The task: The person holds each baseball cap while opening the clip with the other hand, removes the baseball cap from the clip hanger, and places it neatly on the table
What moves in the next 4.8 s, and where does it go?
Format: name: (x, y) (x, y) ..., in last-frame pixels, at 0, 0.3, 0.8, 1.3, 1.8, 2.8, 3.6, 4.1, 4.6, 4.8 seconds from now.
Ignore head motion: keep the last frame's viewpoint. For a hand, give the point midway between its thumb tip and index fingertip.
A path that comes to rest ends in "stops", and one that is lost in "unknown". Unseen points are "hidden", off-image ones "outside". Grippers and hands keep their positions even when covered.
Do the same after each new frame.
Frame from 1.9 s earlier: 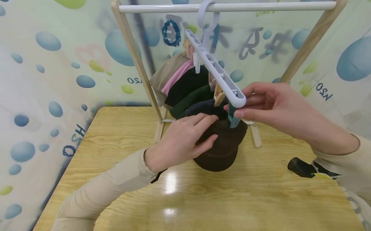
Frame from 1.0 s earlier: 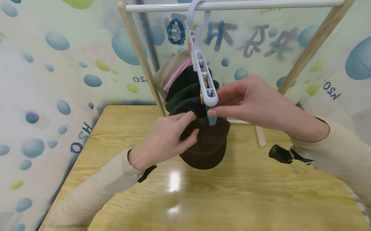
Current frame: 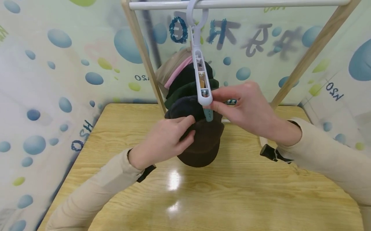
white clip hanger: (199, 62) (201, 62) (206, 59) (210, 56) (211, 55) (212, 55) (214, 56) (216, 56) (220, 57) (220, 57)
brown baseball cap: (201, 141) (195, 148) (191, 156) (176, 160) (160, 155) (159, 159) (160, 163) stops
left hand: (189, 131) (189, 137) (182, 143) (167, 147) (152, 139) (131, 150) (130, 151) (139, 142) (143, 144) (144, 145)
right hand: (204, 104) (210, 103) (222, 105) (235, 106) (240, 103) (240, 103) (243, 103) (244, 102) (254, 88) (248, 84)

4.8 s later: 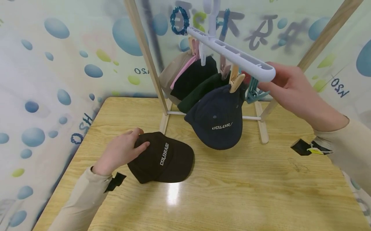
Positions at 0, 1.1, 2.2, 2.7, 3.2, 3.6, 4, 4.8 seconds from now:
white clip hanger: (221, 49) (220, 51) (213, 51) (213, 52) (211, 52) (210, 49) (212, 48) (213, 48)
navy baseball cap: (217, 118) (217, 118) (210, 118) (210, 121) (208, 124) (201, 130) (199, 133) (179, 157)
left hand: (143, 139) (147, 139) (193, 104) (205, 102) (204, 104) (199, 110) (191, 115) (174, 135)
right hand: (250, 78) (227, 79) (220, 85) (219, 85) (221, 84) (226, 81) (230, 81) (236, 79)

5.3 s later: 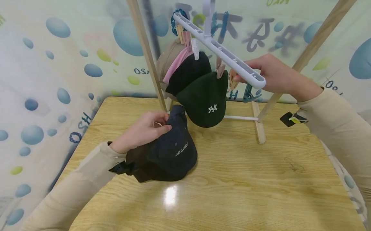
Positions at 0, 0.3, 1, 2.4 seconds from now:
navy baseball cap: (174, 148) (171, 150) (170, 154) (169, 155)
left hand: (167, 127) (160, 130) (144, 140) (140, 139)

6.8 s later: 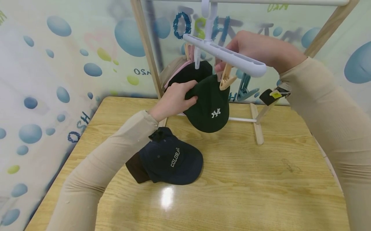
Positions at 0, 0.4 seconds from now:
dark green baseball cap: (208, 105) (204, 113)

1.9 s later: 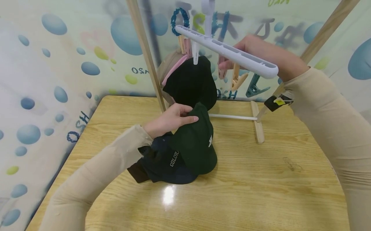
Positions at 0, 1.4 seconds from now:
dark green baseball cap: (195, 142) (181, 155)
left hand: (192, 121) (160, 146)

